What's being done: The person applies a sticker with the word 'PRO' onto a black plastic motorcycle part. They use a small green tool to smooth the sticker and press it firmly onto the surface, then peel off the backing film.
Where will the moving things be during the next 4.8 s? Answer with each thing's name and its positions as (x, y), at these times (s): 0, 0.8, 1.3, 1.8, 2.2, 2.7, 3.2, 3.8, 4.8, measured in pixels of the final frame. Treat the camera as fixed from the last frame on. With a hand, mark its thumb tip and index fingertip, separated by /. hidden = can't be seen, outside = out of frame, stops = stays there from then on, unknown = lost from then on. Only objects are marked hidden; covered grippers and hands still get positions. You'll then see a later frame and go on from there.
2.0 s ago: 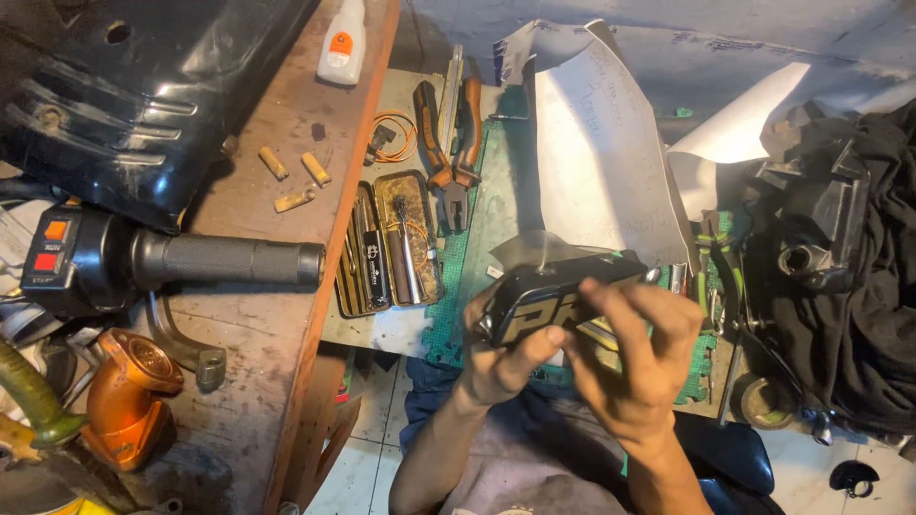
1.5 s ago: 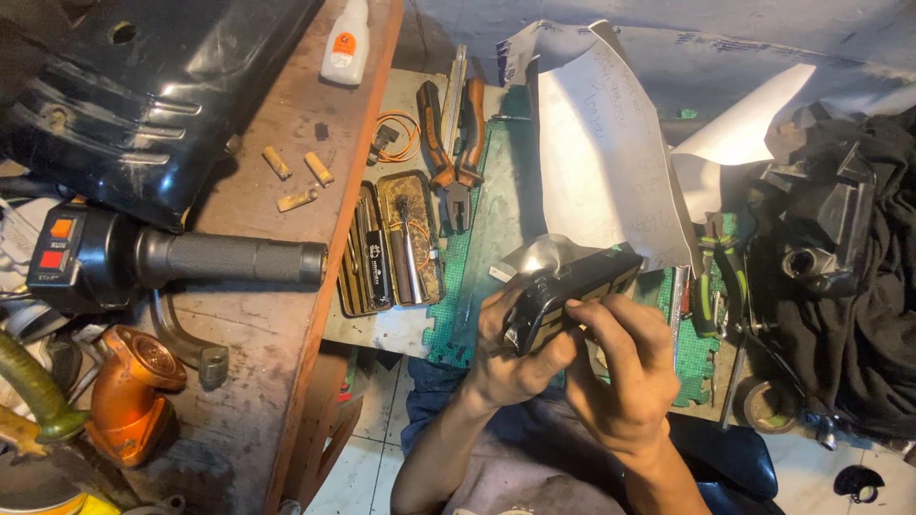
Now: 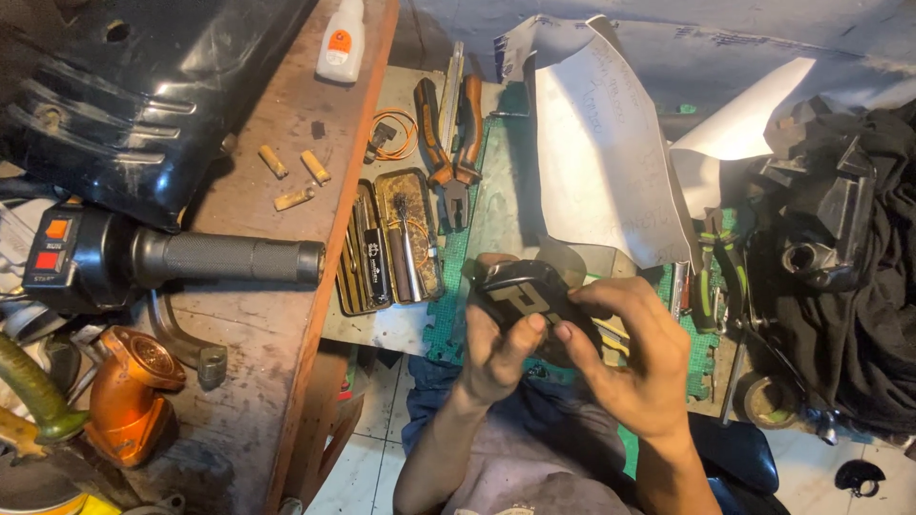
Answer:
black plastic part with PRO sticker: (535, 305) (526, 313) (543, 326) (568, 331) (551, 316) (486, 321) (504, 315) (564, 296) (601, 302)
large black cloth: (866, 315) (866, 315) (866, 315) (866, 315) (866, 315) (866, 315) (866, 315) (866, 315) (858, 268)
left hand: (536, 321)/(532, 278) (522, 298)/(531, 274) (513, 280)/(553, 280) (574, 298)/(580, 303) (500, 268)/(552, 291) (427, 306)/(433, 277) (469, 303)/(477, 270) (528, 258)/(562, 259) (581, 281)/(616, 264)
right hand: (561, 327)/(580, 293) (666, 275)/(690, 257) (833, 294)/(856, 301) (732, 295)/(749, 299) (826, 308)/(853, 312) outside (905, 307)/outside (880, 379)/(884, 383) (632, 331)/(659, 310)

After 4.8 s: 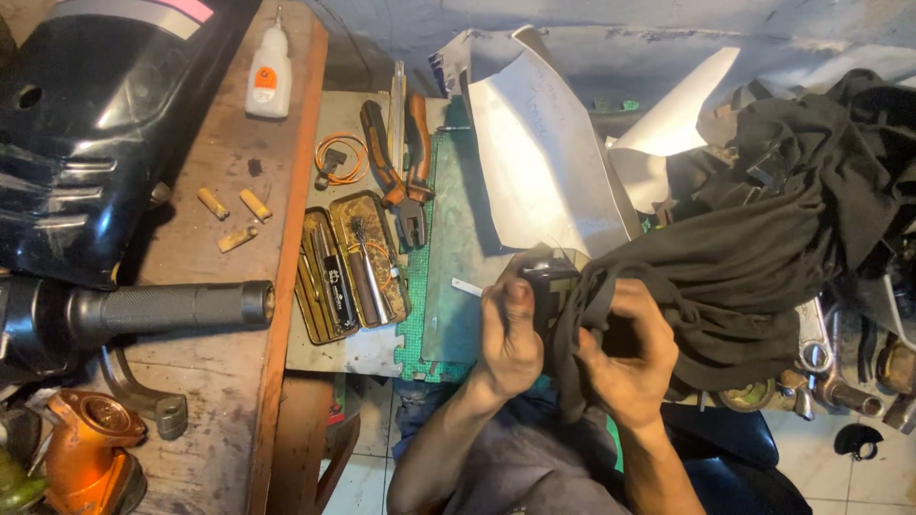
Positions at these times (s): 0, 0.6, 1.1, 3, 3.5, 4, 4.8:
black plastic part with PRO sticker: (545, 300) (544, 306) (543, 302) (536, 314) (501, 304) (526, 292) (545, 304)
large black cloth: (751, 243) (744, 249) (752, 242) (787, 265) stops
left hand: (523, 283)/(556, 261) (518, 303)/(537, 275) (542, 307)/(557, 287) (505, 284)/(512, 247) (450, 271)/(463, 226) (523, 314)/(476, 229) (495, 305)/(482, 243)
right hand: (570, 328)/(595, 303) (562, 337)/(589, 305) (595, 281)/(606, 262) (872, 341)/(901, 345) unknown

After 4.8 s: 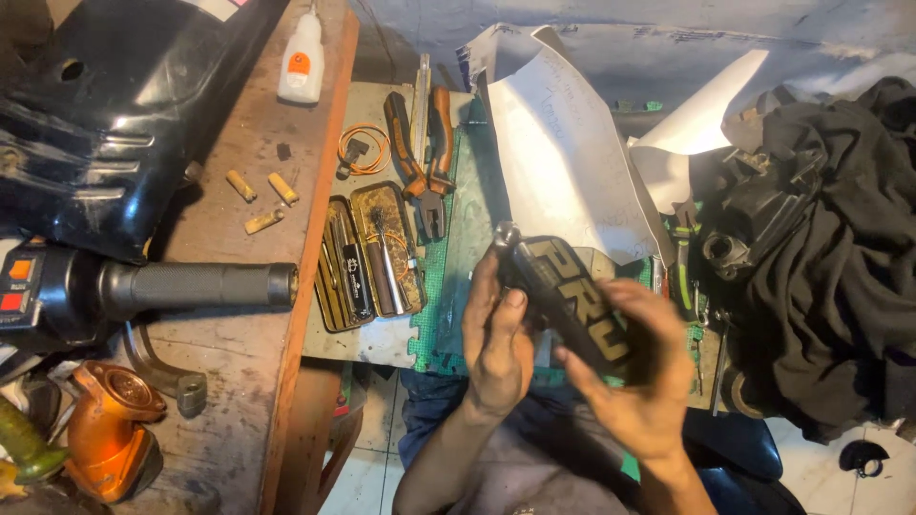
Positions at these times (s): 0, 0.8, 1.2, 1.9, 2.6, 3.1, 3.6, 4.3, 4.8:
black plastic part with PRO sticker: (568, 299) (568, 324) (536, 312) (554, 315) (558, 323) (552, 318) (558, 324) (552, 320) (559, 326)
left hand: (519, 297)/(506, 236) (574, 371)/(551, 279) (583, 338)/(529, 268) (581, 340)/(545, 274) (585, 347)/(548, 284) (572, 350)/(545, 276) (567, 352)/(554, 286) (566, 348)/(547, 278) (572, 356)/(557, 290)
right hand: (554, 352)/(616, 296) (577, 366)/(633, 265) (595, 330)/(610, 279) (601, 310)/(590, 290) (623, 304)/(599, 308) (596, 326)/(591, 309) (597, 325)/(595, 316) (592, 321)/(604, 320) (600, 315)/(610, 330)

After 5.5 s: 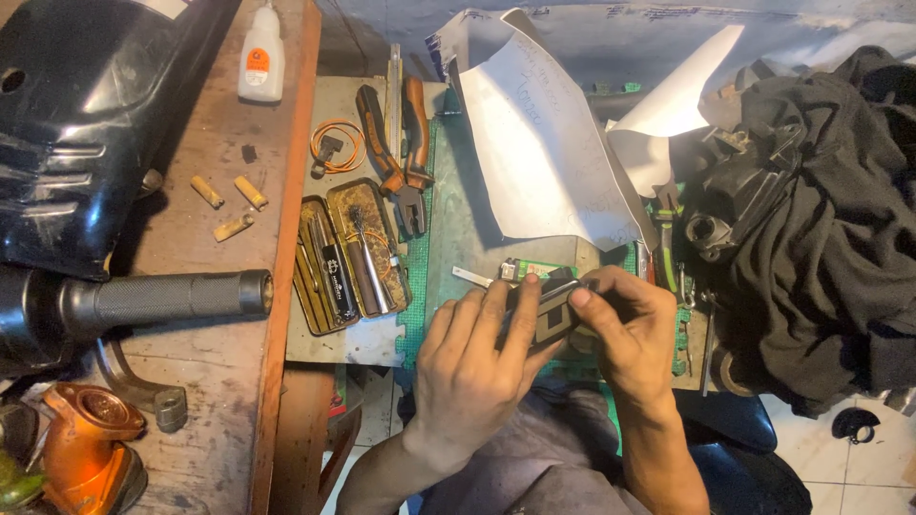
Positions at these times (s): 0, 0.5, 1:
left hand: (556, 341)/(530, 276) (567, 339)/(523, 269) (578, 359)/(535, 283)
right hand: (577, 296)/(575, 308) (602, 300)/(591, 288) (596, 311)/(592, 310)

